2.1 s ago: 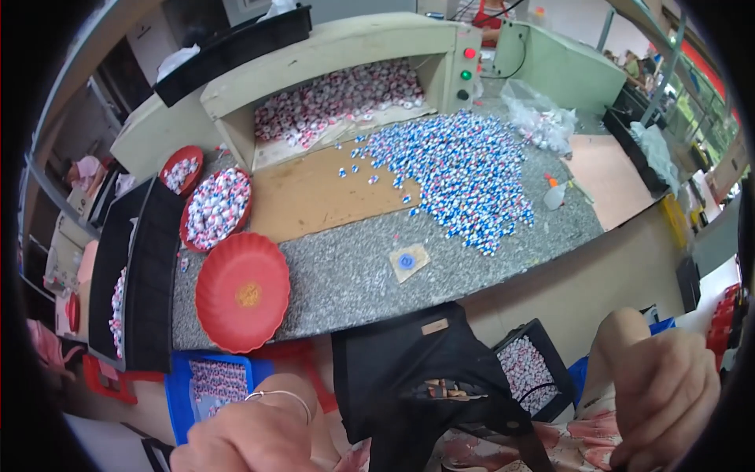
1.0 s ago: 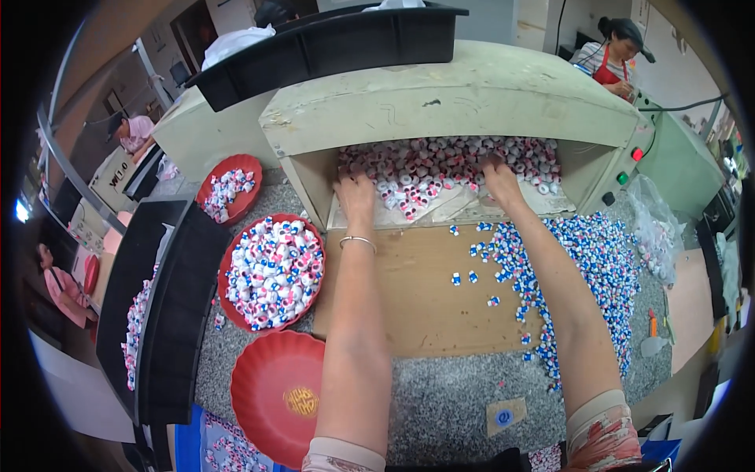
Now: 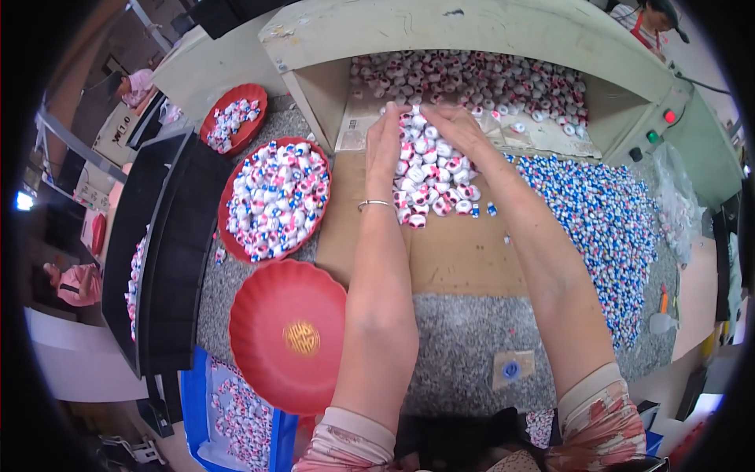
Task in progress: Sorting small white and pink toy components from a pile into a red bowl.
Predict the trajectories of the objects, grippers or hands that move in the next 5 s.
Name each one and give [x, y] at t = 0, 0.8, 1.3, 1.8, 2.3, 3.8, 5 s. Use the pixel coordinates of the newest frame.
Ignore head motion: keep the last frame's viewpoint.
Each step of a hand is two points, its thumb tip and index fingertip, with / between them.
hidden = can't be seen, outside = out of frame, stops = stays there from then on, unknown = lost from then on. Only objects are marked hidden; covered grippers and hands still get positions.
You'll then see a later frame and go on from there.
batch of white and pink toy heads: [431, 168] [457, 300] [460, 292] stops
white and pink toy head: hidden hidden hidden hidden hidden [455, 451] [488, 421]
left hand: [390, 101]/[407, 112] [440, 222]/[436, 211] [407, 216]/[409, 207] [423, 292]/[420, 278] [465, 329]/[471, 318] [449, 424]/[462, 407] [479, 395]/[483, 381]
right hand: [419, 112]/[425, 121] [453, 232]/[450, 222] [551, 206]/[557, 193] [558, 261]/[564, 238] [547, 367]/[546, 360] [543, 379]/[539, 370] [509, 391]/[505, 379]

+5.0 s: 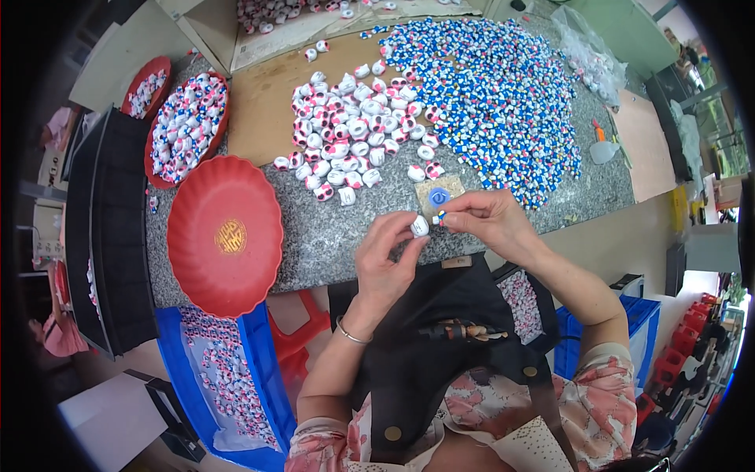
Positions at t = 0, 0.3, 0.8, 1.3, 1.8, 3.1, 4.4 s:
white and pink toy head: [419, 227] [433, 245] [338, 254] [199, 246] stops
small blue toy body: [439, 217] [447, 241] [352, 249] hidden hidden hidden hidden
white and pink toy head: [372, 178] [372, 178] [372, 178] [381, 195] [390, 211] [429, 231] [209, 225]
small blue toy body: hidden hidden hidden hidden hidden [441, 222] [205, 234]
left hand: [421, 239]/[417, 216] [427, 255]/[435, 231] [343, 261]/[345, 244] [397, 187]/[403, 171] [395, 223]/[401, 199] [425, 242]/[425, 218] [443, 177]/[435, 168]
right hand: [448, 220]/[440, 210] [453, 244]/[444, 231] [468, 211]/[461, 202] [495, 193]/[487, 185] [499, 207]/[487, 196] [450, 225]/[440, 219] [506, 198]/[494, 190]

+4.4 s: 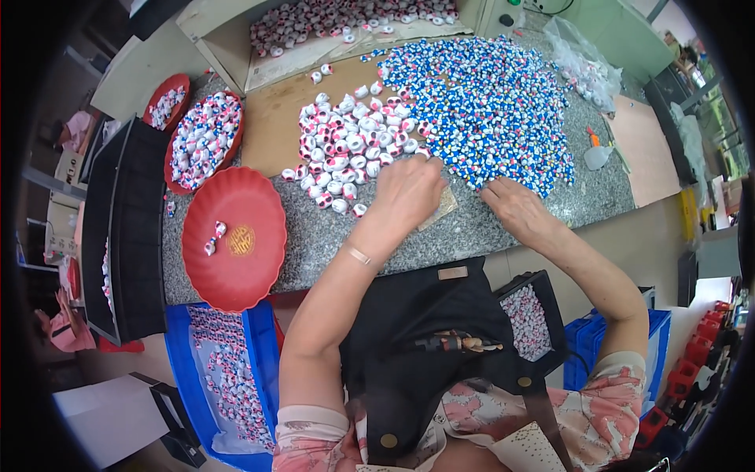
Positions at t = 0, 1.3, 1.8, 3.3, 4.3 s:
white and pink toy head: hidden [394, 230] [423, 238] [224, 264] [224, 264]
small blue toy body: hidden [434, 202] [433, 230] [231, 269] [231, 269]
white and pink toy head: hidden hidden hidden [371, 218] [377, 245]
left hand: [435, 186]/[428, 179] [396, 244]/[391, 217] [419, 247]/[421, 223] [371, 231]/[376, 211] [379, 259]/[372, 231]
right hand: [499, 205]/[487, 198] [443, 204]/[438, 200] [437, 236]/[430, 231] [493, 220]/[479, 213] [452, 207]/[447, 203]

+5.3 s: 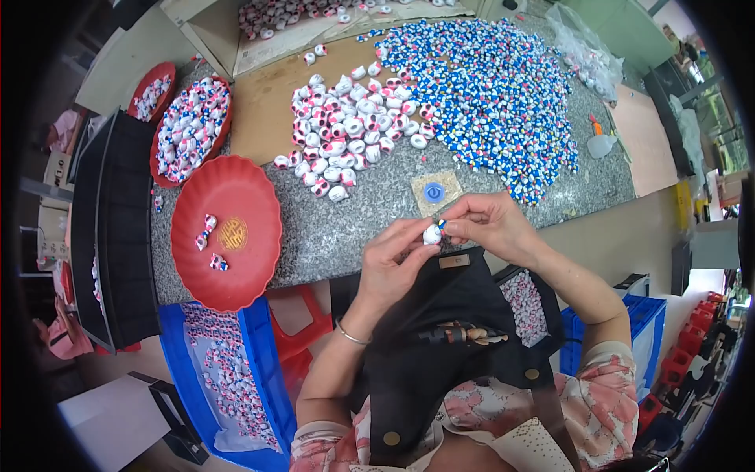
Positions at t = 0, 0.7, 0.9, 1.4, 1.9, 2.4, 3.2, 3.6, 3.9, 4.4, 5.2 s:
white and pink toy head: [432, 235] [330, 241] [226, 233] [208, 222] stops
small blue toy body: [441, 224] [347, 232] hidden hidden hidden hidden hidden hidden hidden hidden hidden
white and pink toy head: hidden hidden hidden hidden [379, 245] [385, 246] [380, 237] [411, 215] [425, 220] [430, 245] [208, 243]
small blue toy body: hidden hidden hidden hidden hidden hidden [432, 189] [443, 196] [442, 216] [439, 245] [212, 234]
left hand: [429, 246]/[430, 219] [337, 250]/[335, 233] [233, 241]/[219, 219] [345, 201]/[346, 186] [381, 253]/[382, 230] [385, 257]/[385, 235] [386, 249]/[377, 223] [414, 230]/[409, 206] [427, 234]/[421, 210] [426, 246]/[440, 231] [337, 195]/[336, 187]
right hand: [445, 228]/[439, 223] [476, 214]/[471, 207] [488, 175]/[476, 166] [495, 183]/[480, 175] [487, 201]/[476, 193] [488, 199]/[486, 193] [452, 195]/[448, 193] [447, 193]/[444, 195] [449, 210]/[444, 213] [445, 247]/[441, 239] [460, 167]/[448, 159]

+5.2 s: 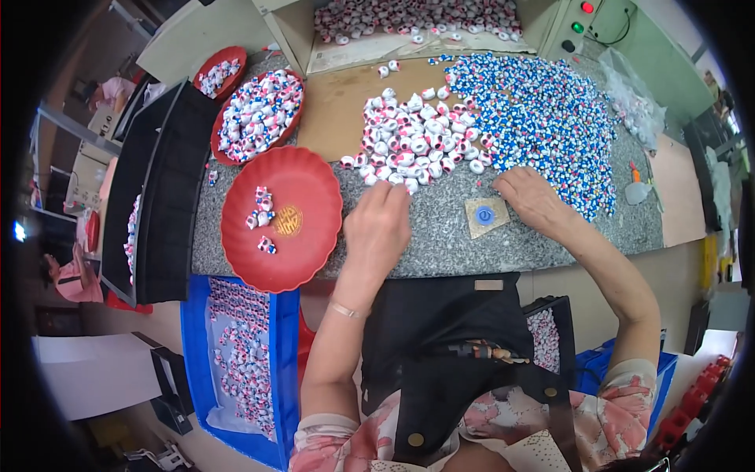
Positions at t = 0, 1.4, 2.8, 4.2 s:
white and pink toy head: hidden [421, 245] [378, 240] [283, 198]
small blue toy body: hidden [483, 214] [379, 237] hidden
white and pink toy head: hidden [412, 232] [412, 232] [439, 237]
left hand: [396, 203]/[397, 196] [427, 263]/[424, 238] [371, 251]/[373, 232] [441, 252]/[439, 227]
right hand: [508, 197]/[499, 188] [495, 218]/[492, 215] [506, 210]/[498, 199] [492, 217]/[491, 212]

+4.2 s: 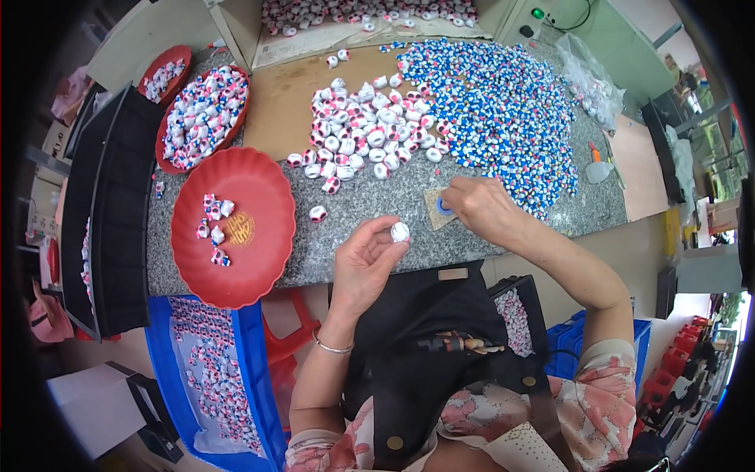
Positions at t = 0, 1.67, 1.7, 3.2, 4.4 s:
white and pink toy head: [400, 232] [251, 238] [244, 238] [229, 268] [229, 268]
small blue toy body: [442, 202] [260, 230] [252, 232] [237, 268] [237, 268]
white and pink toy head: [317, 214] [317, 214] [317, 214] [409, 250] [439, 264]
small blue toy body: hidden hidden hidden [448, 202] [446, 262]
left hand: [403, 248]/[398, 222] [265, 249]/[258, 228] [253, 246]/[246, 223] [410, 266]/[408, 234] [434, 268]/[449, 253]
right hand: [452, 205]/[450, 201] [483, 183]/[480, 173] [486, 183]/[484, 173] [457, 207]/[453, 202] [454, 264]/[449, 258]

